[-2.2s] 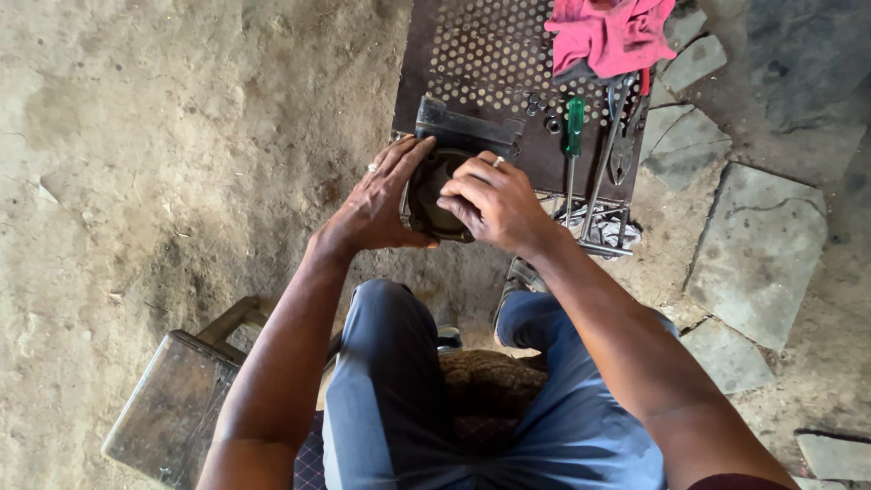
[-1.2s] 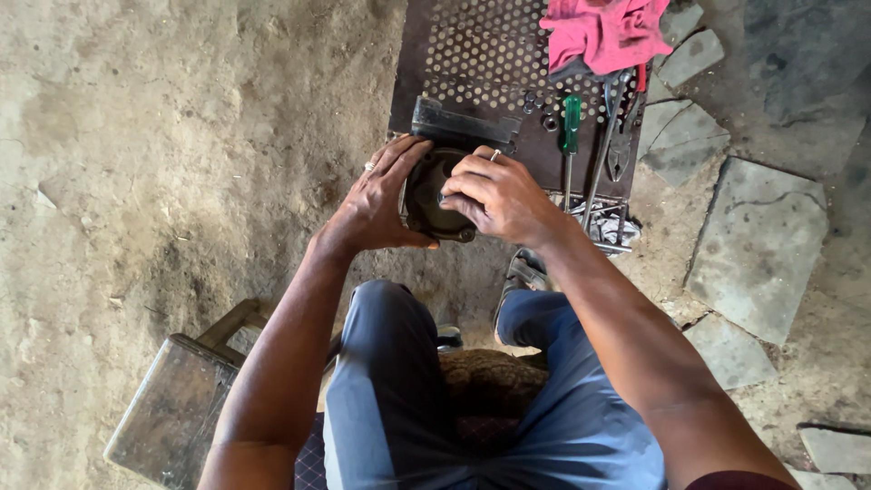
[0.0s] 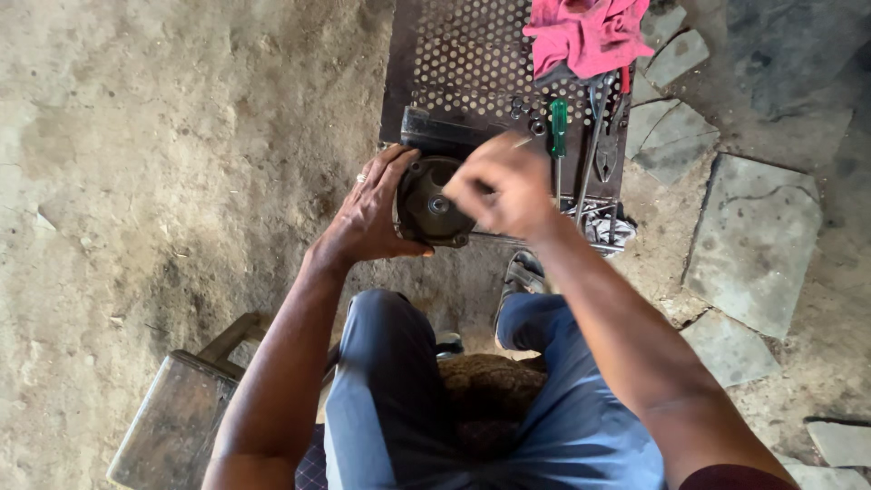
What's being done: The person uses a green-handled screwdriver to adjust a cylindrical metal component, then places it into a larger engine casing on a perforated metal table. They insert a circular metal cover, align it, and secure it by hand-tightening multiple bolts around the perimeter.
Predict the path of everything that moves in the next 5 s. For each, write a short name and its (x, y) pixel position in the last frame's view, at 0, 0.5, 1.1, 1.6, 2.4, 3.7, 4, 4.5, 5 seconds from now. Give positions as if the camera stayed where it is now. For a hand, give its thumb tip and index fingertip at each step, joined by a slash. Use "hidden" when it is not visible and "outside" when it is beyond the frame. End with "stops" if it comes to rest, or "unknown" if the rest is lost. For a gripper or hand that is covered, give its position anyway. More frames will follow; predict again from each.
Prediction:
small dark metal bolt: hidden hidden hidden (501, 161) (470, 178) stops
right hand: (454, 181)/(465, 181) (534, 134)/(548, 120) (542, 127)/(552, 126) (507, 163)/(515, 157) (477, 190)/(482, 176) (474, 371)/(473, 352) (470, 377)/(470, 365) (460, 360)/(464, 355) (480, 181)/(484, 178)

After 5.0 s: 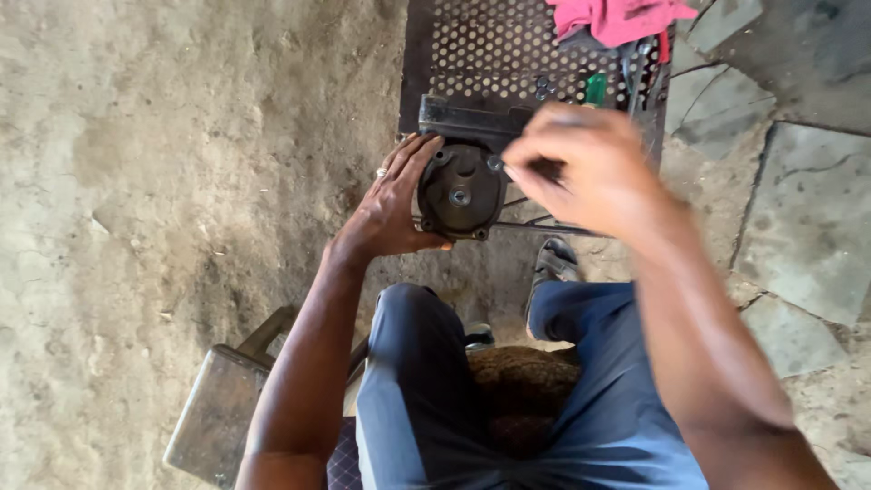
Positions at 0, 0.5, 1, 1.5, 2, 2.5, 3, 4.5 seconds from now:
right hand: (504, 167)/(507, 164) (491, 174)/(491, 156) (479, 176)/(503, 152) (488, 174)/(499, 154) (485, 176)/(498, 153) (490, 181)/(488, 152) (497, 173)/(489, 157) (494, 176)/(492, 160)

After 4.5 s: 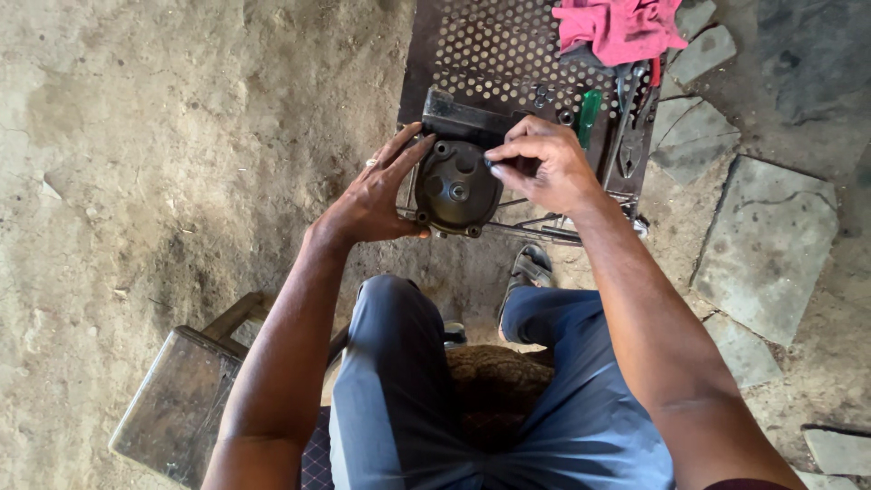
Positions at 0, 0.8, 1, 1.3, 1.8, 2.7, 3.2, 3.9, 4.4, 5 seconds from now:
small dark metal bolt: hidden hidden hidden (553, 99) (568, 83) (413, 156) (412, 166) (423, 213) stops
left hand: (423, 239)/(428, 134) (400, 209)/(426, 120) (398, 198)/(413, 115) (403, 197)/(414, 115) (403, 185)/(411, 118) (396, 168)/(406, 150) (394, 172)/(406, 161) (431, 219)/(422, 211) (431, 223)/(421, 214) (425, 223)/(422, 212)
right hand: (492, 173)/(492, 156) (566, 109)/(574, 96) (556, 113)/(564, 96) (554, 111)/(558, 97) (570, 87)/(580, 77) (437, 222)/(426, 199) (432, 229)/(426, 212) (500, 141)/(503, 126) (508, 140)/(507, 128) (503, 157)/(501, 143)

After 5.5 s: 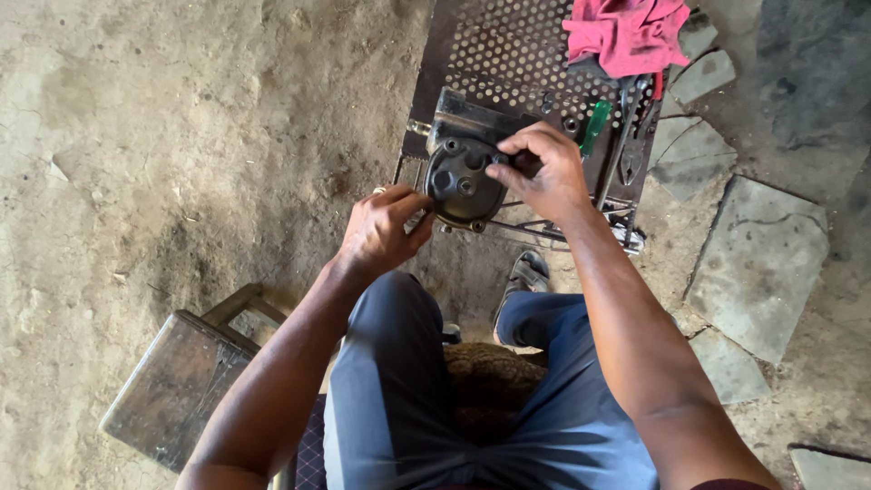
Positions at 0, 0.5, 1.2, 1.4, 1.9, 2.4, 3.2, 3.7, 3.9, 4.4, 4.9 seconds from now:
right hand: (493, 170)/(506, 150) (498, 168)/(504, 153) (499, 165)/(510, 150) (467, 188)/(480, 170) (457, 195)/(465, 181) (452, 193)/(469, 181) (564, 116)/(570, 120) (504, 169)/(503, 151) (501, 170)/(507, 156) stops

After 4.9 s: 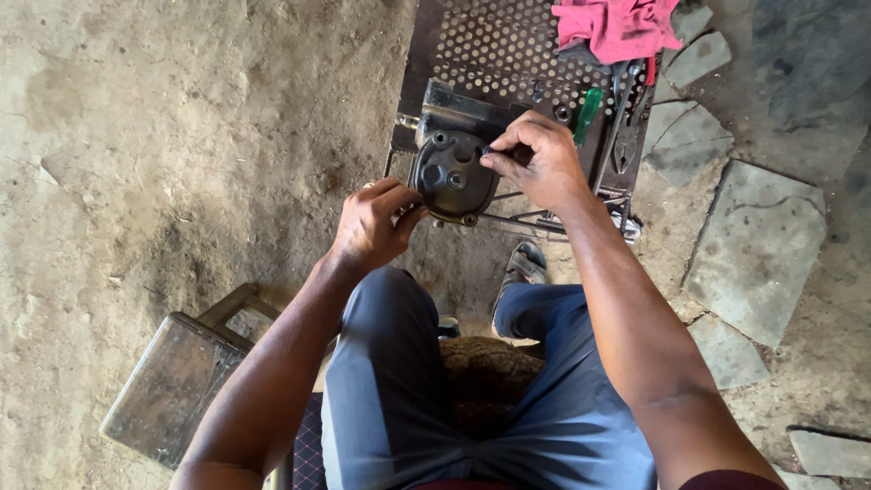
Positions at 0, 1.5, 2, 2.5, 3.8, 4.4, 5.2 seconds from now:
small dark metal bolt: hidden hidden hidden (531, 89) (433, 137) stops
left hand: (425, 212)/(417, 202) (425, 212)/(419, 203) (422, 213)/(420, 200) (429, 210)/(422, 180) (420, 204)/(415, 178) (439, 149)/(429, 130) (440, 151)/(424, 137)
right hand: (485, 160)/(498, 146) (482, 160)/(502, 150) (482, 152)/(502, 151) (530, 88)/(548, 82) (440, 145)/(432, 128) (500, 114)/(499, 100) (499, 129)/(499, 113)

